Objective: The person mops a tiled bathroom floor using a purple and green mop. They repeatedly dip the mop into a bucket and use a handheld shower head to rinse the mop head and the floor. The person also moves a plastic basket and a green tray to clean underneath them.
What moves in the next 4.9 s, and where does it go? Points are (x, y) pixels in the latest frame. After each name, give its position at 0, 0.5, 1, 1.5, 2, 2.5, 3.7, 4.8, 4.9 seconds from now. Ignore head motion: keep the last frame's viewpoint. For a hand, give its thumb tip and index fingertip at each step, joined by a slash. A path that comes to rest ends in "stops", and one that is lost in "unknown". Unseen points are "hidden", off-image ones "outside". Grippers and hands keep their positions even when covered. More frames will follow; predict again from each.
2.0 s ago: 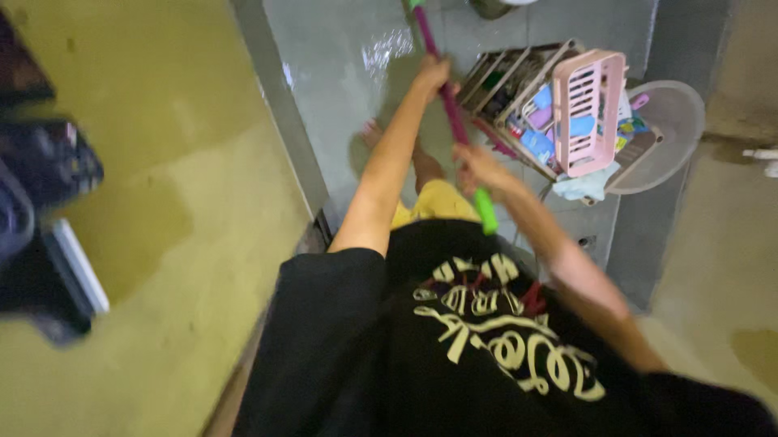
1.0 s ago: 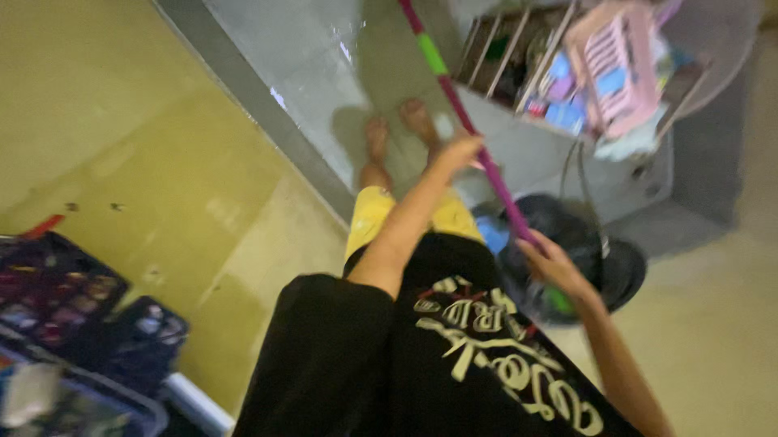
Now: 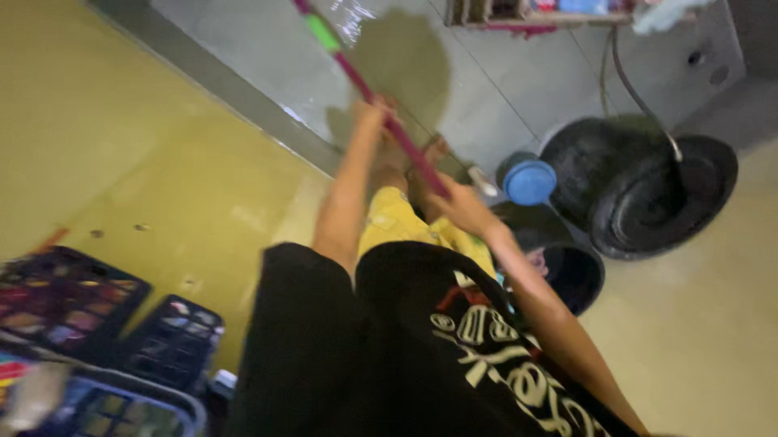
purple and green mop: (322, 33) (503, 159) (460, 112) (235, 175) (270, 303) (283, 292) (338, 131) (272, 78) (270, 75)
black handheld shower head: (678, 194) (678, 194) (678, 194) (678, 194) (642, 47) (726, 121) outside outside outside
left hand: (392, 91)/(389, 91) (561, 222)/(562, 221) (540, 189)/(533, 176) (288, 190)/(285, 190) (331, 331)/(327, 330) (348, 353)/(343, 347) (392, 210)/(387, 207) (345, 151)/(342, 154) (342, 142)/(344, 145)
right hand: (440, 199)/(437, 174) (609, 341)/(614, 317) (601, 261)/(601, 238) (428, 194)/(402, 195) (623, 38)/(613, 36) (729, 86)/(722, 95) outside outside outside

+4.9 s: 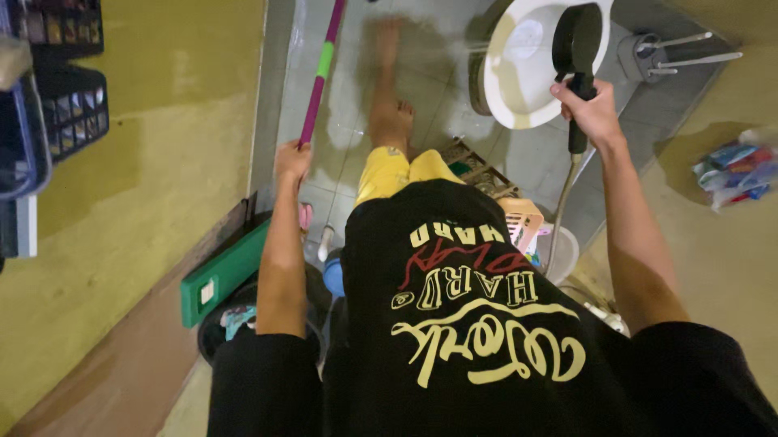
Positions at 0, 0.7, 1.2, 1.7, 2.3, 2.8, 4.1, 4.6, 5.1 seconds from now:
purple and green mop: (326, 59) (334, 51) (316, 60) (316, 66) (320, 160) (337, 221) (336, 212) (342, 78) (340, 190)
black handheld shower head: (577, 55) (503, 80) (480, 122) (451, 149) (469, 163) (475, 213) (459, 226) (452, 226) (482, 240)
left hand: (308, 141)/(306, 143) (322, 138)/(322, 142) (294, 142)/(293, 144) (300, 147)/(295, 148) (294, 235)/(291, 235) (324, 322)/(329, 321) (332, 293)/(335, 287) (336, 159)/(337, 171) (318, 269)/(312, 276)
right hand: (555, 86)/(562, 90) (495, 112)/(505, 115) (479, 153)/(491, 149) (454, 179)/(463, 178) (462, 180)/(469, 173) (467, 212)/(471, 207) (448, 233)/(454, 227) (444, 236)/(450, 228) (470, 255)/(477, 247)

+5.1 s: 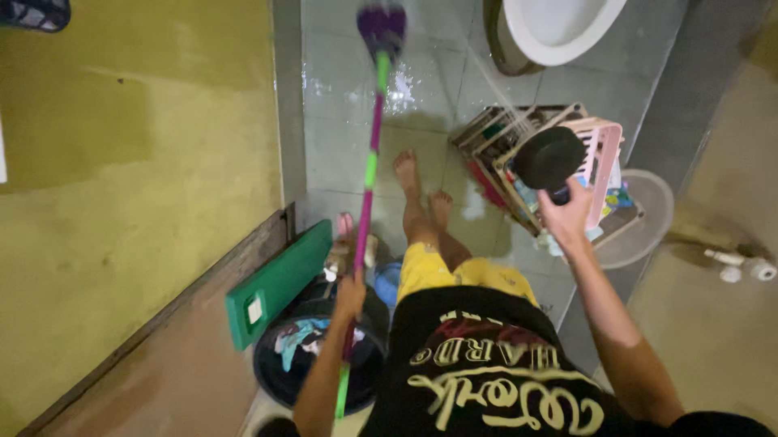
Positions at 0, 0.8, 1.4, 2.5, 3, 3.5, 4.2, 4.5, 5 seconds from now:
purple and green mop: (371, 170) (408, 27) (372, 169) (359, 172) (428, 50) (380, 228) (404, 102) (389, 245) (366, 86)
black handheld shower head: (550, 164) (581, 187) (531, 191) (559, 193) (573, 184) (603, 181) (584, 179) (576, 176) (556, 190)
left hand: (362, 261)/(358, 273) (386, 129)/(385, 125) (336, 255)/(326, 269) (306, 248)/(294, 267) (383, 136)/(373, 154) (359, 323)/(358, 335) (388, 195)/(385, 206) (395, 340)/(392, 353) (378, 172)/(375, 162)
right hand: (538, 187)/(546, 176) (562, 202)/(573, 194) (528, 212)/(535, 196) (546, 211)/(555, 201) (559, 206)/(571, 198) (578, 199)/(583, 198) (565, 201)/(569, 197) (558, 197)/(562, 194) (542, 209)/(543, 210)

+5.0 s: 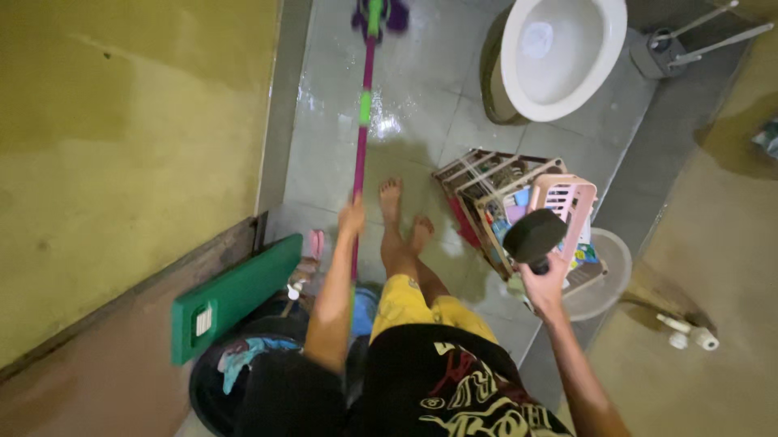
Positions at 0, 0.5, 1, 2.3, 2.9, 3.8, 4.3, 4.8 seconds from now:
purple and green mop: (365, 108) (355, 213) (348, 156) (337, 43) (411, 38) (333, 103) (328, 280) (314, 136)
black handheld shower head: (535, 240) (555, 247) (567, 260) (504, 153) (560, 174) (501, 195) (479, 244) (470, 252)
left hand: (362, 194)/(360, 184) (348, 301)/(353, 323) (350, 244)/(347, 256) (330, 136)/(335, 136) (396, 132)/(393, 126) (356, 160)/(357, 171) (370, 342)/(371, 341) (331, 177)/(334, 188)
right hand: (519, 257)/(521, 257) (527, 260)/(532, 264) (531, 265)/(538, 264) (477, 180)/(488, 173) (520, 190)/(532, 185) (486, 231)/(494, 236) (472, 277)/(481, 278) (469, 280)/(478, 271)

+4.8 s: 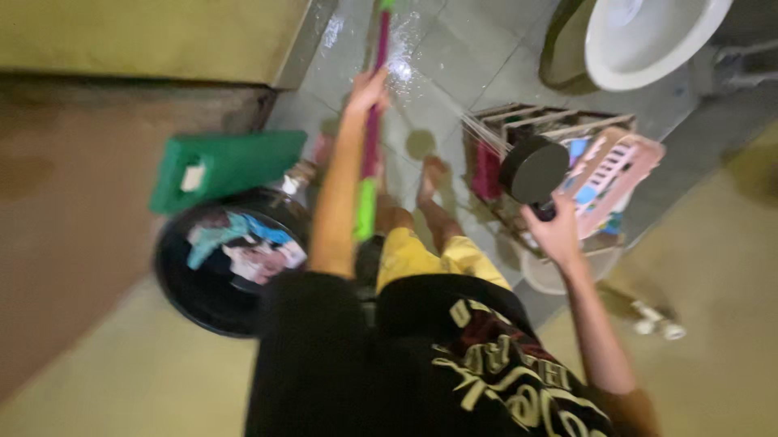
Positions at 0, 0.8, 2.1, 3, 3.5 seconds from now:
purple and green mop: (385, 10) (335, 171) (315, 204) (402, 142) (343, 207)
black handheld shower head: (535, 176) (511, 170) (513, 194) (573, 190) (588, 205)
left hand: (386, 67)/(385, 82) (311, 264)/(313, 254) (263, 295)/(254, 309) (344, 248)/(345, 231) (280, 298)/(259, 317)
right hand: (523, 205)/(536, 198) (493, 194)/(500, 190) (495, 212)/(502, 207) (553, 206)/(553, 208) (562, 213)/(567, 211)

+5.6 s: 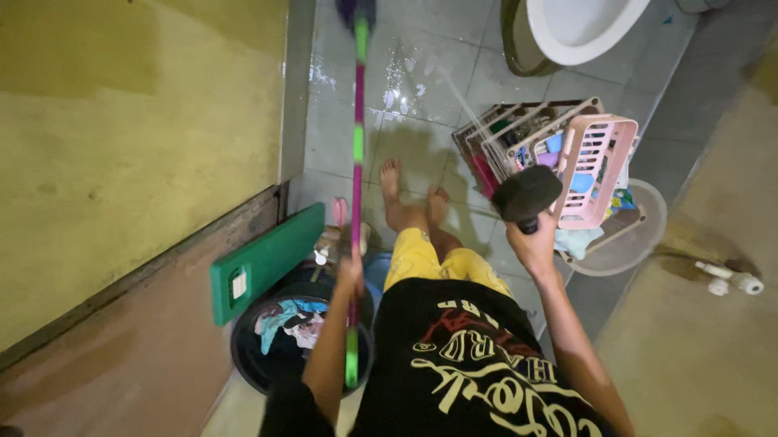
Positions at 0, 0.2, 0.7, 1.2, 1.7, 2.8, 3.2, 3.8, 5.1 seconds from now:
purple and green mop: (359, 142) (355, 163) outside outside outside (431, 76) (328, 73) (461, 153) (407, 240)
black handheld shower head: (526, 199) (515, 201) (499, 153) (500, 173) (513, 154) (530, 196) (521, 207) (544, 242) (530, 261)
left hand: (359, 239)/(359, 262) (349, 263)/(356, 286) (341, 55)/(335, 47) (402, 90)/(403, 74) (382, 59)/(382, 59) (397, 152)/(395, 143) (334, 147)/(336, 148) (419, 222)/(422, 202) (381, 318)/(372, 291)
right hand: (508, 216)/(511, 210) (499, 215)/(502, 210) (482, 162)/(487, 165) (482, 181)/(487, 182) (491, 167)/(498, 169) (513, 212)/(518, 204) (508, 226)/(512, 217) (529, 259)/(533, 255) (528, 287)/(539, 283)

